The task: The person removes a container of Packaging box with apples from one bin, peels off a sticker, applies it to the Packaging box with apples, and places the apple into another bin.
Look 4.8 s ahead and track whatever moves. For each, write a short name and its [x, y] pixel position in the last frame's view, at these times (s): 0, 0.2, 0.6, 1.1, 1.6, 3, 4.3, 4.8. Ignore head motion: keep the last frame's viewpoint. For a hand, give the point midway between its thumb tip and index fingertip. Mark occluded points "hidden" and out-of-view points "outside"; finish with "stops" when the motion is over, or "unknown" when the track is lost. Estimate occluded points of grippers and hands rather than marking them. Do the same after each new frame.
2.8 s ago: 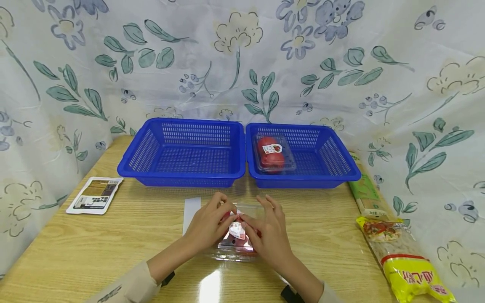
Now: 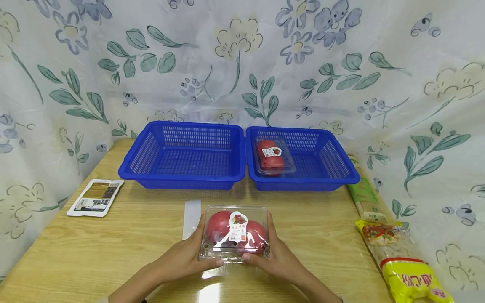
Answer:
clear plastic box of red apples: [236, 233] [238, 232] [244, 224] [258, 210] [288, 173] [315, 144] [314, 155] [312, 156]
left hand: [208, 235] [211, 233] [216, 224] [229, 211] [236, 183] [258, 166] stops
right hand: [253, 232] [255, 230] [262, 224] [277, 211] [305, 182] [321, 148] [319, 156] [315, 160]

